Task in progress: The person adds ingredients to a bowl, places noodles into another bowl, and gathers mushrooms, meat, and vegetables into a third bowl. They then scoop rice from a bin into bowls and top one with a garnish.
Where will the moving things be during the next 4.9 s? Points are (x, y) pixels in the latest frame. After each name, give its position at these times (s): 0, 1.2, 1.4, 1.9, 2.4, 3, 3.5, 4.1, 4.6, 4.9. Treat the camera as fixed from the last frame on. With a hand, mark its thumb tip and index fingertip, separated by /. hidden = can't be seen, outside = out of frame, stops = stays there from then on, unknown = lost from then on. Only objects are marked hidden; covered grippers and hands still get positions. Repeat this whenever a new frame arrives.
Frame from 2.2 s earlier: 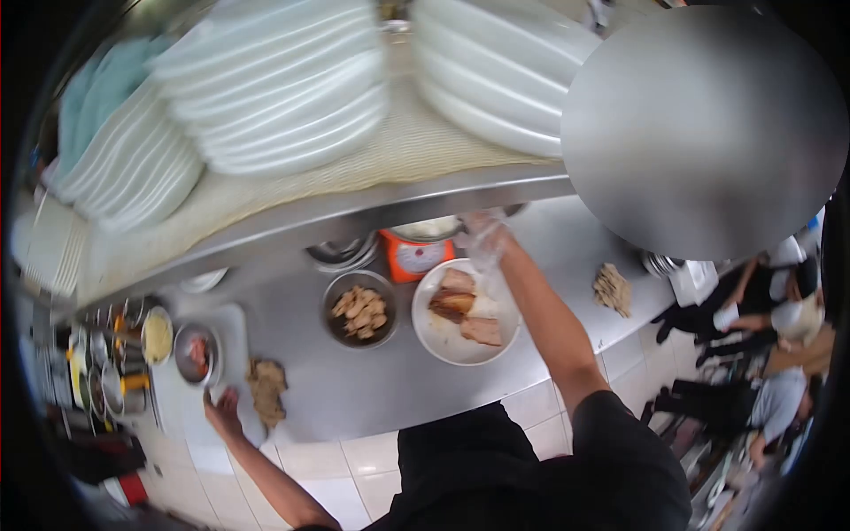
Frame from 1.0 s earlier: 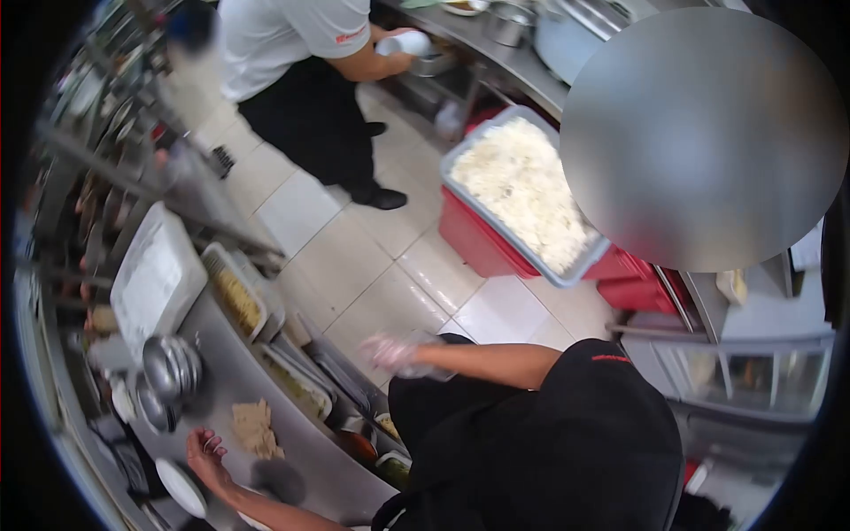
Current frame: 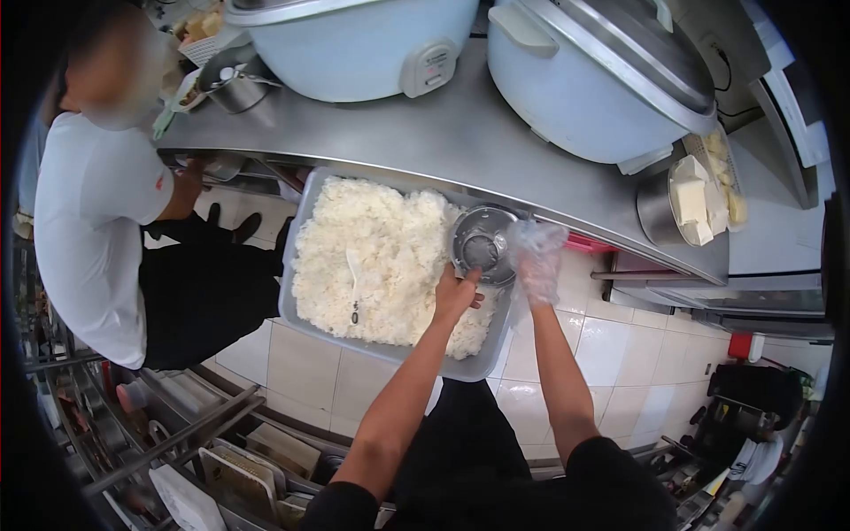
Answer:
steel mixing bowl: (486, 244) (352, 359) (373, 347) (395, 326) (355, 333) (353, 350) (364, 341) (387, 332) stops
left hand: (474, 271)/(463, 265) (347, 388)/(348, 373) (364, 371)/(357, 361) (385, 350)/(377, 334) (352, 364)/(355, 350) (350, 381)/(350, 364) (360, 371)/(359, 351) (377, 360)/(374, 342) stops
right hand: (517, 252)/(524, 243) (436, 302)/(429, 286) (401, 323)/(402, 306) (387, 326)/(383, 310) (481, 300)/(480, 298) (438, 279)/(446, 248) (452, 313)/(446, 293) (448, 290)/(466, 267) (453, 295)/(463, 278) (418, 301)/(413, 294)

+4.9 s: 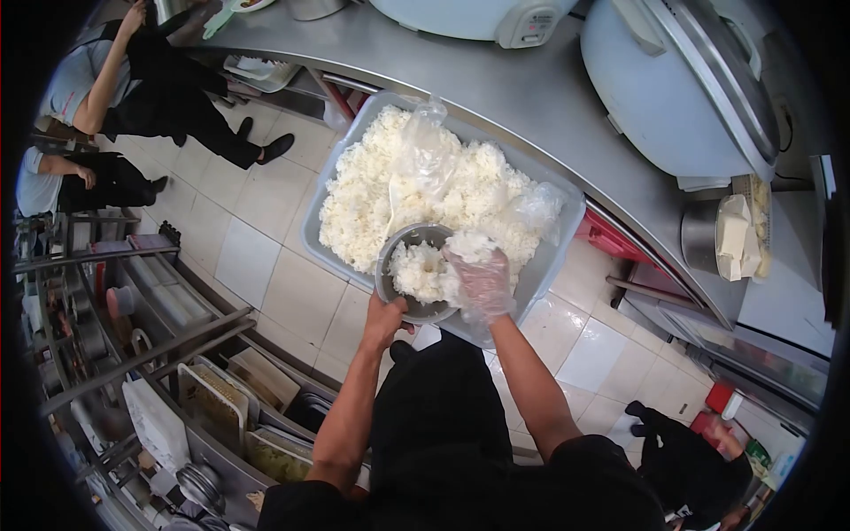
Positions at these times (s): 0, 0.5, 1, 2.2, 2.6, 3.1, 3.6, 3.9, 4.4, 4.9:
steel mixing bowl: (421, 273) (429, 280) (427, 272) (427, 276) (434, 283) (382, 290) (387, 288) (395, 288) (409, 278) (434, 279)
left hand: (404, 301)/(403, 281) (415, 305)/(413, 285) (410, 298)/(413, 285) (413, 302)/(410, 286) (419, 305)/(417, 292) (371, 314)/(374, 305) (376, 312)/(380, 304) (383, 311)/(386, 302) (396, 308)/(398, 295) (420, 304)/(420, 291)
right hand: (462, 251)/(456, 242) (439, 262)/(437, 239) (502, 244)/(485, 228) (445, 272)/(470, 233) (425, 265)/(430, 235) (447, 247)/(463, 221) (466, 277)/(483, 255) (465, 274)/(475, 264) (480, 295)/(478, 286) (449, 271)/(450, 242)

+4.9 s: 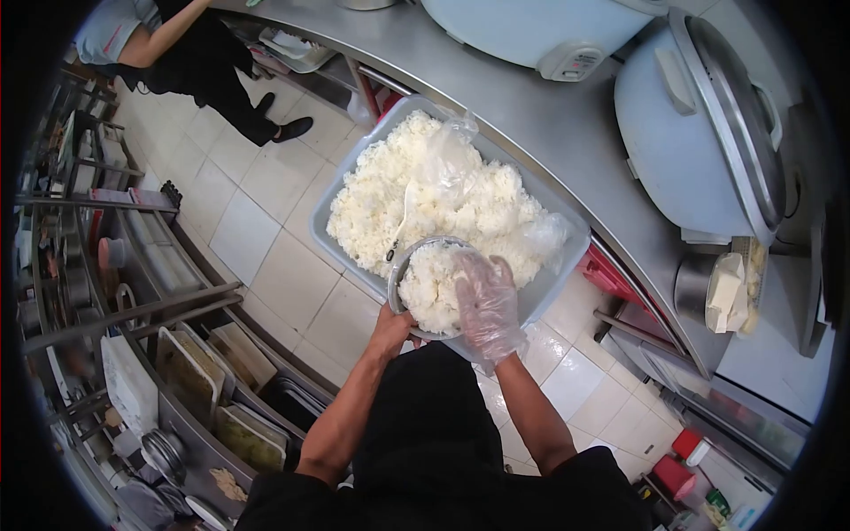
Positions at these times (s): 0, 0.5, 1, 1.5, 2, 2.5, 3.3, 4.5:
steel mixing bowl: (437, 288) (431, 292) (350, 335) (213, 472) outside outside hidden (117, 418)
left hand: (420, 310)/(421, 297) (412, 322)/(411, 296) (343, 375)/(347, 352) (242, 491)/(236, 478) unknown
right hand: (457, 283)/(463, 256) (422, 305)/(419, 258) (348, 347)/(333, 311) (366, 247)/(368, 235) unknown

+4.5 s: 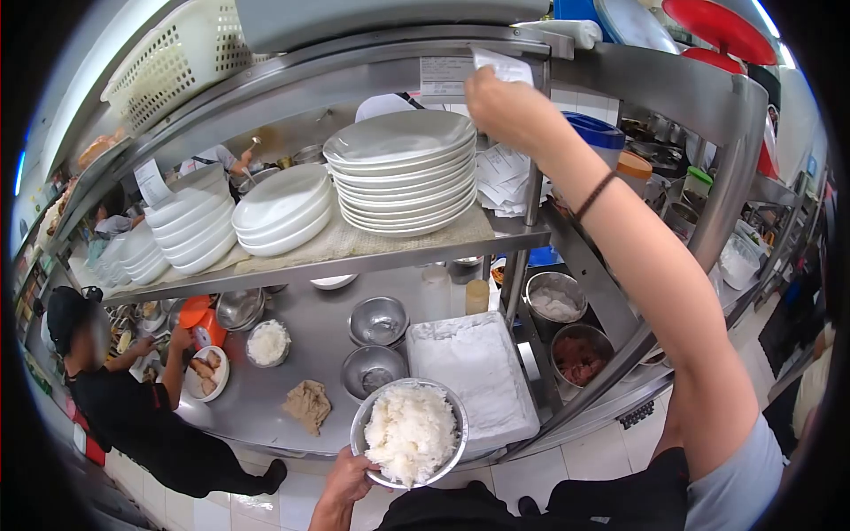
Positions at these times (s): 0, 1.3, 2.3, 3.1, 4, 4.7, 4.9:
steel mixing bowl: (409, 433) (449, 432) (478, 436) (492, 436) (395, 438) (296, 413) (290, 379)
handful of orange garnish: hidden hidden hidden (610, 419) hidden (295, 407) (289, 370)
left hand: (375, 460)/(382, 439) (413, 454)/(421, 441) (439, 454)/(451, 437) (459, 449)/(470, 442) (383, 458)/(390, 445) (289, 434)/(295, 424) (284, 401)/(285, 388)
right hand: (492, 102)/(495, 93) (669, 251)/(671, 242) (689, 236)/(692, 240) (628, 389)/(627, 389) (370, 449)/(365, 413) (483, 447)/(484, 439) (535, 519)/(543, 519)

